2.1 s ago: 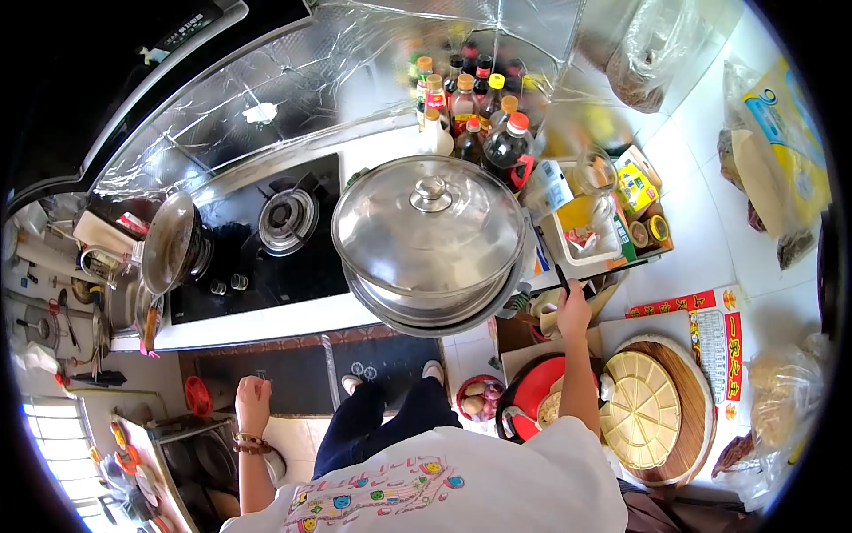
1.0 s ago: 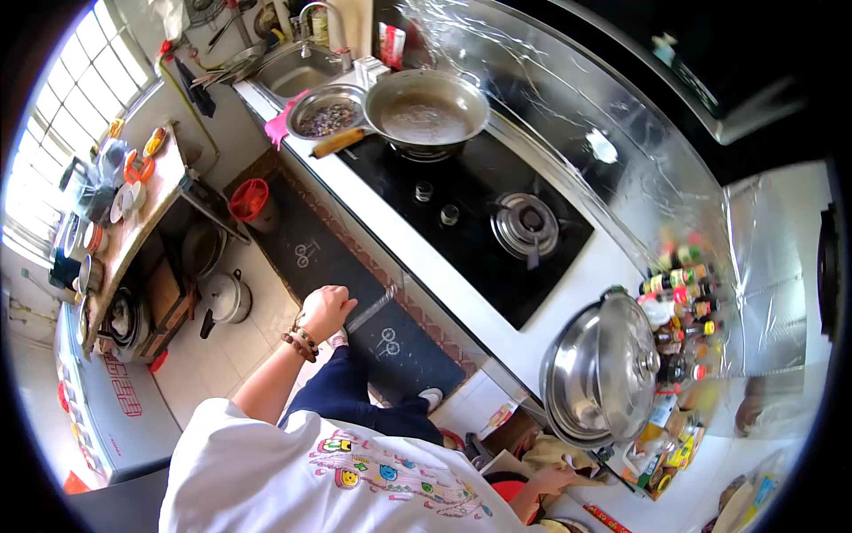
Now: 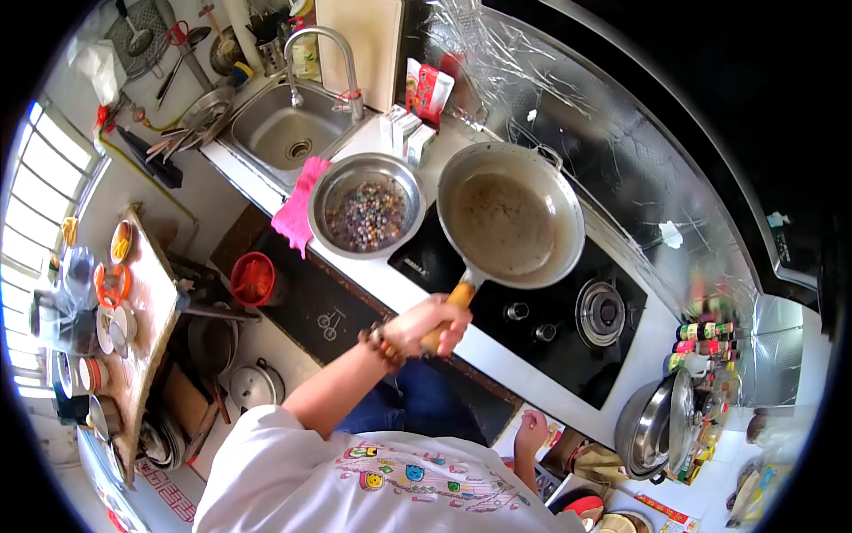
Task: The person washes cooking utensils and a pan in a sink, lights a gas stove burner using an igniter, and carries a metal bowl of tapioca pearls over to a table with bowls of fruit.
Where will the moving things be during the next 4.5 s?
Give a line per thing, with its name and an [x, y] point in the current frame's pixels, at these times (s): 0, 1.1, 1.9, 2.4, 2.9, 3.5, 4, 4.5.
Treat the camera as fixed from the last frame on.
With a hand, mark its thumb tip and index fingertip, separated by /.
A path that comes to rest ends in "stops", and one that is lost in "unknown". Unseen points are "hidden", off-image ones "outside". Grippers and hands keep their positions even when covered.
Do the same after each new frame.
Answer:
metal wok with wooden handle: [510, 216] [229, 26] [252, 14] [199, 17] [393, 139] [507, 210] stops
left hand: [470, 318]/[452, 324] [173, 144]/[167, 135] [172, 141]/[166, 128] [186, 148]/[177, 141] [346, 290]/[353, 283] [464, 314]/[461, 309] [466, 307]/[462, 309] [332, 250]/[342, 259]
right hand: [529, 416]/[528, 414] [448, 378]/[447, 379] [457, 384]/[455, 384] [482, 402]/[480, 401] [514, 393]/[512, 393] [527, 407]/[524, 406] [526, 379]/[523, 377] [505, 377]/[501, 377]

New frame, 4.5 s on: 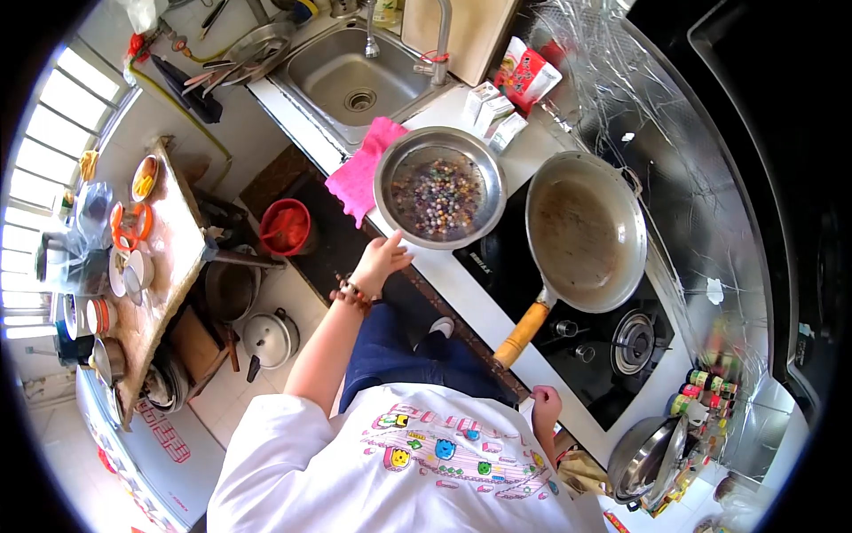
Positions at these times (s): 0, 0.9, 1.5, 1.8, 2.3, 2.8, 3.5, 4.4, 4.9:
steel bowl of tapioca pearls: [439, 188] [391, 153] [296, 198] [243, 270] [160, 404] [136, 467] [106, 460] [93, 434] [89, 389]
left hand: [401, 234]/[407, 243] [321, 189]/[336, 193] [230, 262]/[246, 257] [209, 344]/[222, 338] [167, 457]/[170, 448] [148, 500]/[151, 497] [118, 487]/[119, 485] [94, 456]/[97, 455] [102, 433]/[105, 432]
right hand: [540, 389]/[536, 388] [456, 356]/[452, 355] [457, 341]/[453, 341] [454, 342]/[451, 344] [356, 380]/[360, 377] [253, 433]/[255, 433] [153, 420]/[157, 421] [91, 431]/[92, 430] [83, 392]/[84, 392]

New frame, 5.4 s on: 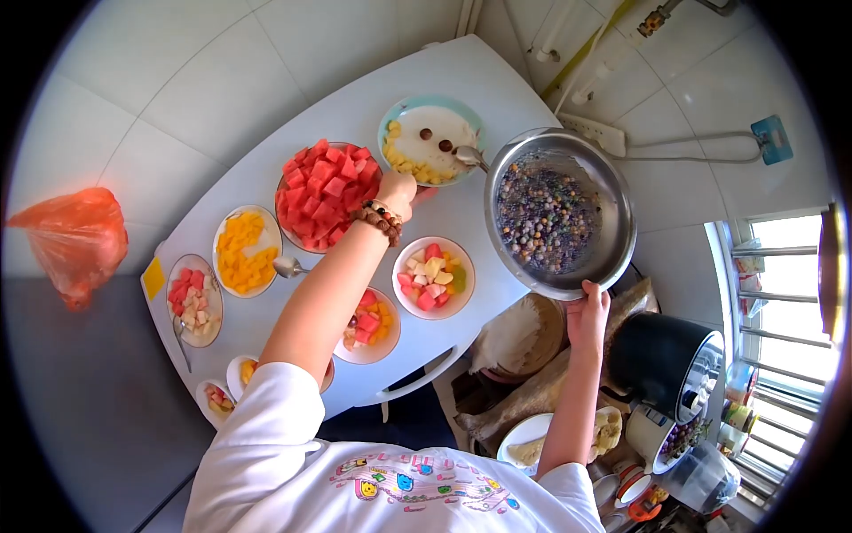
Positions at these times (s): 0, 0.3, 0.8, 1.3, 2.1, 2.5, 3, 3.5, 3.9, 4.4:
steel bowl of tapioca pearls: [559, 213] [550, 217] [525, 224] [514, 219] [502, 215] [494, 213] [492, 206] stops
teal-rimmed plate with yellow fruit pieces: [430, 141] [423, 130] [411, 117] stops
metal spoon: [471, 157] [467, 141] [461, 128] [461, 128] [461, 128] [461, 128] [461, 128] [456, 127] [439, 127] [433, 128]
small white bowl of mixed fruit: [433, 277] [433, 277] [433, 277] [437, 301] stops
left hand: [411, 181]/[419, 168] [408, 167]/[414, 154] [415, 178]/[415, 183] [417, 270]/[413, 270] [430, 178]/[448, 192] [419, 182]/[440, 203] [421, 188]/[434, 216] [414, 200]/[435, 214] [351, 235]/[362, 223] [348, 231]/[354, 217]
right hand: [587, 281]/[586, 275] [580, 280]/[576, 274] [557, 284]/[553, 276] [549, 281]/[542, 273] [535, 276]/[526, 267] [579, 240]/[574, 228] [561, 194]/[557, 184] [480, 120]/[482, 125] [453, 119]/[460, 123] [448, 122]/[456, 124]

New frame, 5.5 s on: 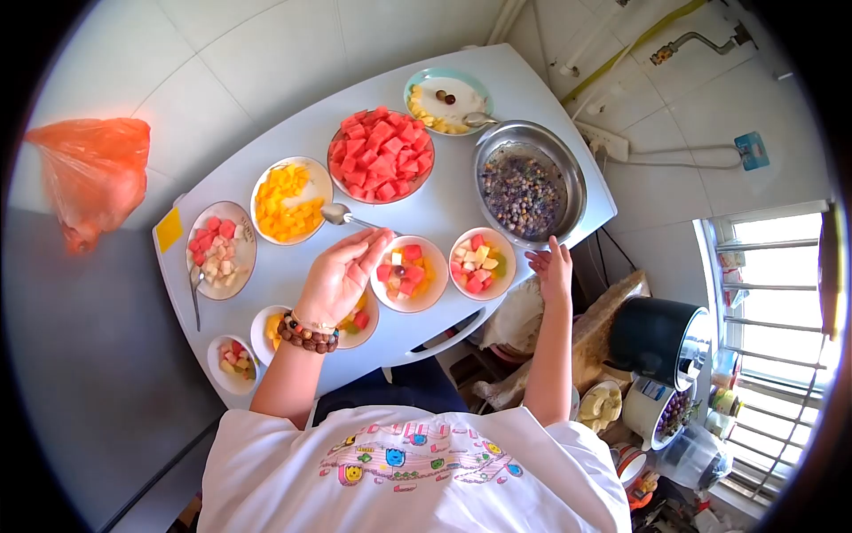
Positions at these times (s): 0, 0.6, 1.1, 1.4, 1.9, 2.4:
left hand: [364, 238]/[379, 228] [232, 291]/[244, 286] [187, 257]/[191, 253] [192, 291]/[180, 281] [200, 295]/[183, 280] [362, 358]/[352, 350]
right hand: [553, 234]/[551, 239] [544, 234]/[546, 233] [539, 293]/[531, 288] [499, 338]/[493, 334] [473, 391]/[468, 385] [453, 471]/[451, 466]

